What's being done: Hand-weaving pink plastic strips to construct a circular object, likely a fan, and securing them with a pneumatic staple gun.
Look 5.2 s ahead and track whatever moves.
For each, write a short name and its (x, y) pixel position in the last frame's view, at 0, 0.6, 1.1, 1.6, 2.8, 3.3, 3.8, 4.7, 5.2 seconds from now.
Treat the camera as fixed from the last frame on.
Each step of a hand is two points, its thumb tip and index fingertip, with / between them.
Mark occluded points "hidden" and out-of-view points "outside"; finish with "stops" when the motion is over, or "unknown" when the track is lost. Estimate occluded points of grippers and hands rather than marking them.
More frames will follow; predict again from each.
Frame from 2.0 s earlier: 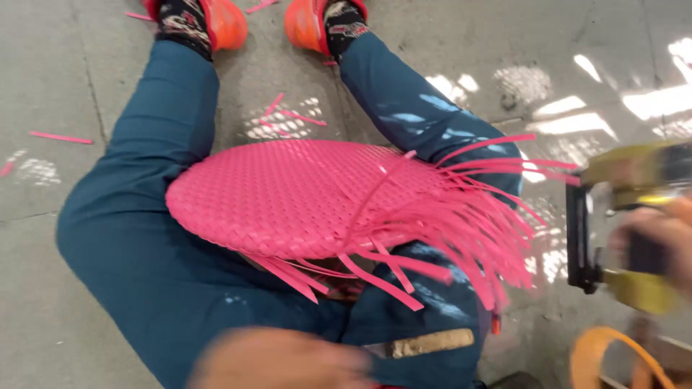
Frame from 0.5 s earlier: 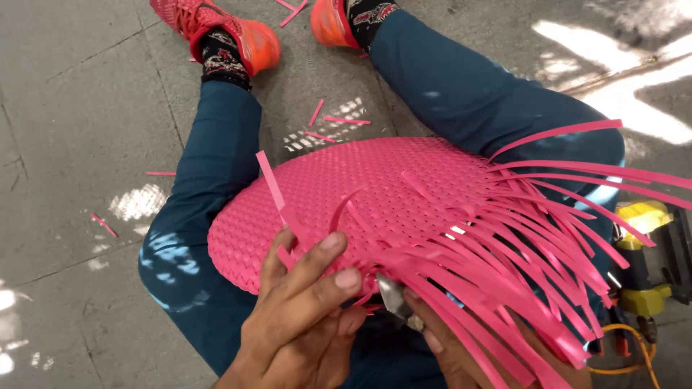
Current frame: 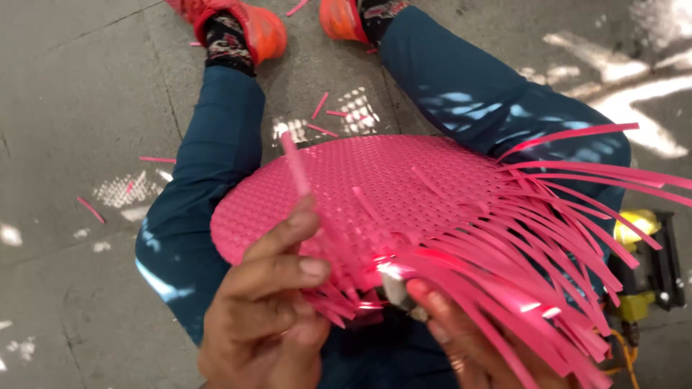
pink woven disc with loose strips: (362, 211) (296, 259) (301, 252) (279, 266) (341, 238) (355, 235) (367, 224) (347, 221) (340, 217)
left hand: (319, 298)/(297, 302) (303, 325)/(282, 293) (332, 310)/(300, 286) (336, 299)/(309, 276) (334, 319)/(321, 296) (398, 356)/(387, 282) (396, 247)/(377, 251) (376, 215)/(380, 207) (373, 220)/(378, 210)

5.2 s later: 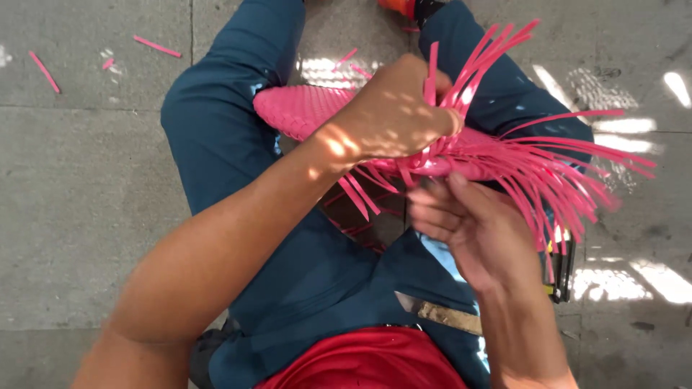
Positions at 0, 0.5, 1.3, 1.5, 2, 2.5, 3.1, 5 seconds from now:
pink woven disc with loose strips: (395, 135) (379, 129) (372, 129) (376, 127) (373, 121) (391, 126) (401, 129) (400, 155)
left hand: (453, 124)/(449, 125) (413, 187)/(397, 136) (397, 183)/(408, 151) (402, 185)/(412, 168) (401, 179)/(410, 173) (397, 186)/(397, 177) (395, 193)/(403, 150) (441, 263)/(449, 253)
right hand: (464, 179)/(438, 187) (467, 188)/(454, 193) (499, 170)/(479, 197) (507, 176)/(483, 204) (506, 172)/(480, 200) (502, 184)/(493, 198) (507, 210)/(490, 224) unknown

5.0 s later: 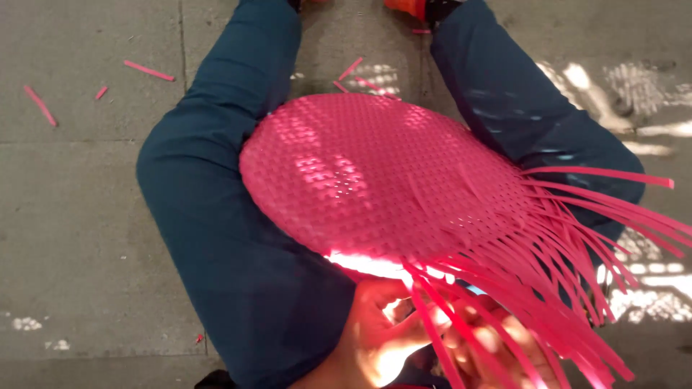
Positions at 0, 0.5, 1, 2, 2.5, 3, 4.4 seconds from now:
pink woven disc with loose strips: (389, 186) (370, 184) (361, 176) (348, 179) (337, 193) (329, 186) (379, 187)
yellow pneumatic staple gun: hidden (590, 277) (582, 272) (596, 270) (611, 268) (543, 239) (682, 275)
left hand: (434, 321)/(445, 305) (415, 290)/(417, 291) (413, 267)/(418, 298) (394, 289)/(405, 270) (390, 308)/(410, 295) (385, 311)/(404, 291) (358, 353)/(356, 324)

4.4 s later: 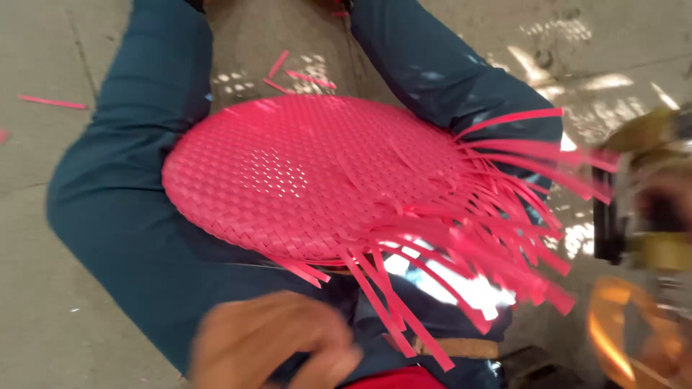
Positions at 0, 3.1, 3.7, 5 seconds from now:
pink woven disc with loose strips: (324, 178) (324, 178) (348, 187) (348, 186)
yellow pneumatic staple gun: (643, 194) hidden (570, 256) (570, 256)
left hand: (333, 350)/(327, 323) (351, 292)/(334, 253) (354, 258)/(354, 235) (364, 290)/(354, 250)
right hand: (647, 196)/(666, 169) (460, 350)/(450, 337) (414, 265)/(398, 281) (421, 294)/(394, 295)

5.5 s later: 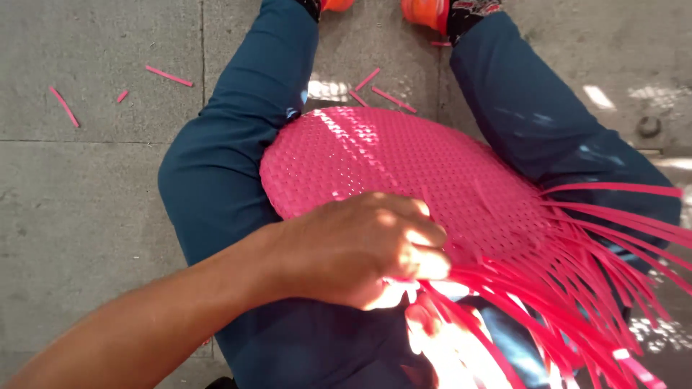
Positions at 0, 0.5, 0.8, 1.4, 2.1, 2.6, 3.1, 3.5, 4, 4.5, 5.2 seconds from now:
pink woven disc with loose strips: (411, 194) (424, 211) (447, 231) (462, 227) (474, 232) (461, 228) (449, 232) (452, 230) (451, 230) (430, 225) (410, 203)
left hand: (410, 293)/(429, 281) (364, 265)/(397, 234) (439, 308)/(471, 235) (465, 270)/(481, 218) (451, 267)/(476, 216) (500, 291)/(507, 284) (503, 289)/(532, 218) (501, 303)/(528, 226) (498, 300)/(526, 228) (467, 291)/(520, 234) (461, 271)/(503, 253)

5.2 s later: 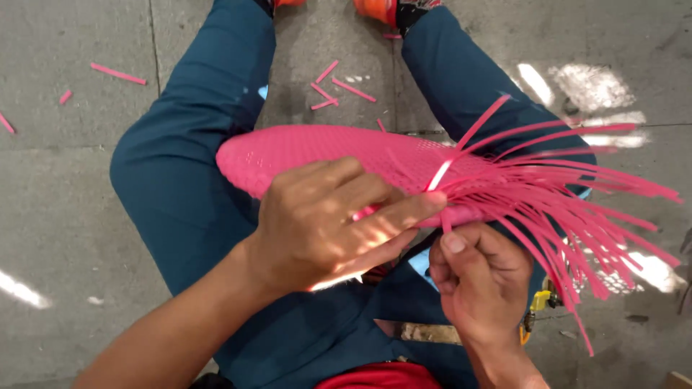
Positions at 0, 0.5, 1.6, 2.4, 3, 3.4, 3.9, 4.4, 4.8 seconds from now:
pink woven disc with loose strips: (368, 175) (373, 176) (412, 193) (379, 192) (371, 179) (370, 175) (384, 172) (383, 175) (373, 169)
left hand: (415, 224)/(444, 195) (419, 243)/(437, 194) (467, 187)/(429, 212) (461, 195)/(450, 151) (399, 246)/(408, 195) (410, 230)/(416, 189) (413, 246)/(435, 201) (404, 243)/(422, 208) (409, 282)/(416, 263)
right hand: (455, 237)/(449, 257) (430, 227)/(419, 202) (410, 254)/(404, 240) (437, 238)/(414, 248) (444, 235)/(453, 247) (425, 227)/(430, 229) (458, 269)/(450, 234) (454, 283)/(443, 252) (448, 263)/(438, 233)

